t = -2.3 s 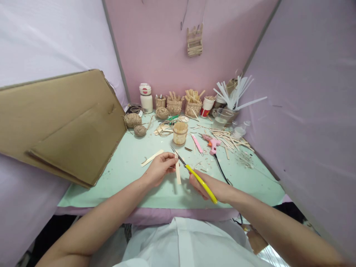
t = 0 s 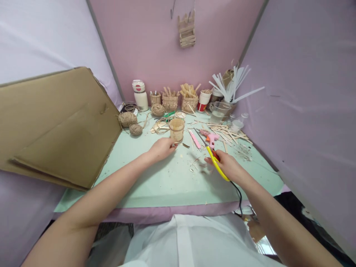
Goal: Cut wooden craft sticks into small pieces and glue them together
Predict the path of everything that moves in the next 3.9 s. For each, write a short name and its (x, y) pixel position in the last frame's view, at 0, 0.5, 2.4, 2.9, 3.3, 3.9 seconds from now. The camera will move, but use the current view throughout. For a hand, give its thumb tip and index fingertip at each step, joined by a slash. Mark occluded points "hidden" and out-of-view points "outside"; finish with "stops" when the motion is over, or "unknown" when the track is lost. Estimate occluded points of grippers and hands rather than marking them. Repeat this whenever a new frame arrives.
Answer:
scissors with yellow and red handles: (211, 154) (209, 156) (216, 157) (194, 147) (206, 147) (205, 152)
flat wooden craft stick: (175, 143) hidden hidden (179, 158) (187, 177) (188, 183)
left hand: (175, 147)/(176, 149) (181, 145)/(180, 147) (192, 152)/(200, 144) (185, 161)/(188, 158) (193, 167)/(194, 166) (193, 173)/(196, 178)
right hand: (205, 159)/(216, 161) (204, 162)/(215, 165) (206, 168)/(216, 170) (181, 157)/(190, 155) (191, 159)/(200, 156) (193, 165)/(202, 161)

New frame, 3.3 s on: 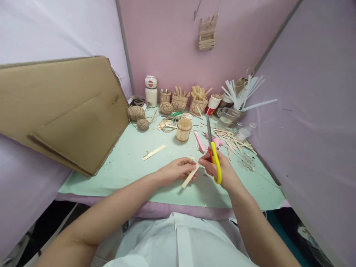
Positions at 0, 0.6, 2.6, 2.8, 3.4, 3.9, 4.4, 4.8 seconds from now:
scissors with yellow and red handles: (213, 150) (212, 155) hidden (202, 171) (198, 174) (198, 175) (202, 177) (206, 182)
flat wooden craft stick: (190, 177) (191, 182) (184, 162) (183, 161) (185, 164) (185, 167) (185, 171) (185, 174)
left hand: (198, 168)/(199, 167) (198, 173)/(199, 178) (189, 155)/(187, 154) (187, 154)/(185, 154) (189, 155)/(186, 156) (190, 158)/(187, 158) (192, 161)/(189, 161) (192, 165)/(190, 165)

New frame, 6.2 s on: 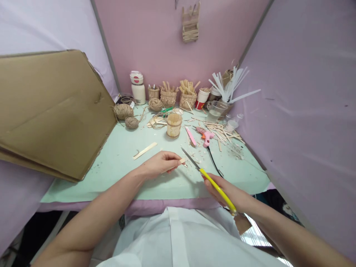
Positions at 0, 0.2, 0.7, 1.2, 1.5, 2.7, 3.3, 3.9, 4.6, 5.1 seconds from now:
scissors with yellow and red handles: (205, 176) (206, 165) (205, 143) (197, 165) (191, 170) (189, 171) (190, 172) (195, 176) (202, 182) (204, 184)
flat wooden craft stick: (177, 165) (178, 165) (178, 169) (174, 161) (176, 162) (178, 163) (179, 165) (176, 168) (173, 170) (172, 171)
left hand: (184, 161)/(184, 166) (184, 162)/(185, 166) (184, 159)/(189, 165) (179, 151)/(178, 152) (180, 152)/(179, 152) (180, 151)/(177, 153) (180, 153)/(178, 153) (181, 157)/(181, 157) (183, 161)/(184, 162) (184, 164)/(184, 165)
right hand: (202, 183)/(210, 190) (197, 175)/(207, 178) (187, 156)/(196, 154) (188, 171)/(196, 176) (183, 175)/(190, 182) (179, 175)/(187, 183) (183, 176)/(189, 185) (189, 182)/(197, 191) (198, 190)/(206, 197) (201, 191)/(210, 199)

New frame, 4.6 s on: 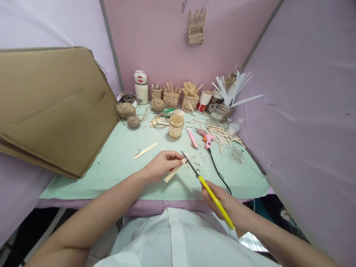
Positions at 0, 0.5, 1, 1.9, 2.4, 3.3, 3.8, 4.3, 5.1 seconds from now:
scissors with yellow and red handles: (204, 184) (205, 186) (208, 188) (206, 177) (205, 179) (205, 179) (207, 177) (206, 164) (195, 143)
flat wooden craft stick: (175, 171) (174, 171) (171, 172) (172, 166) (174, 159) hidden hidden (176, 163) (175, 163)
left hand: (186, 162)/(186, 163) (186, 165)/(186, 166) (185, 168)/(186, 170) (184, 161)/(183, 162) (183, 162)/(187, 163) (185, 164)/(190, 166) (186, 164)/(186, 166) (184, 154)/(181, 156) (181, 154)/(179, 157)
right hand: (200, 191)/(207, 199) (203, 193)/(211, 201) (207, 196)/(215, 202) (204, 182)/(212, 188) (202, 187)/(210, 185) (205, 187)/(208, 185) (208, 182)/(213, 186) (200, 169)/(205, 178) (182, 152)/(190, 153)

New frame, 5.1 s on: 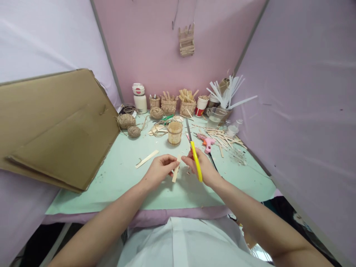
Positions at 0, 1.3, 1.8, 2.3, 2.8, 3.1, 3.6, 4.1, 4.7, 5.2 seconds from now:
scissors with yellow and red handles: (194, 149) (184, 173) (183, 173) (182, 175) (181, 176) (188, 174) (200, 178) (185, 178) stops
flat wooden craft stick: (176, 171) (169, 167) (168, 169) (167, 172) (166, 172) (160, 175) (149, 148) (156, 146) (163, 144) (166, 143)
left hand: (181, 161)/(179, 164) (172, 158)/(169, 160) (170, 160)/(168, 162) (169, 163)/(167, 166) (169, 164)/(167, 167) (162, 166)/(160, 168) (158, 152)/(157, 152) (163, 157)/(164, 158) (171, 149)/(170, 148) (177, 146)/(173, 145)
right hand: (181, 158)/(190, 159) (176, 180)/(185, 185) (176, 179)/(187, 187) (175, 181)/(188, 191) (175, 182)/(188, 192) (183, 179)/(195, 190) (205, 183)/(209, 182) (195, 182)/(193, 176) (182, 155)/(182, 156) (178, 146)/(176, 146)

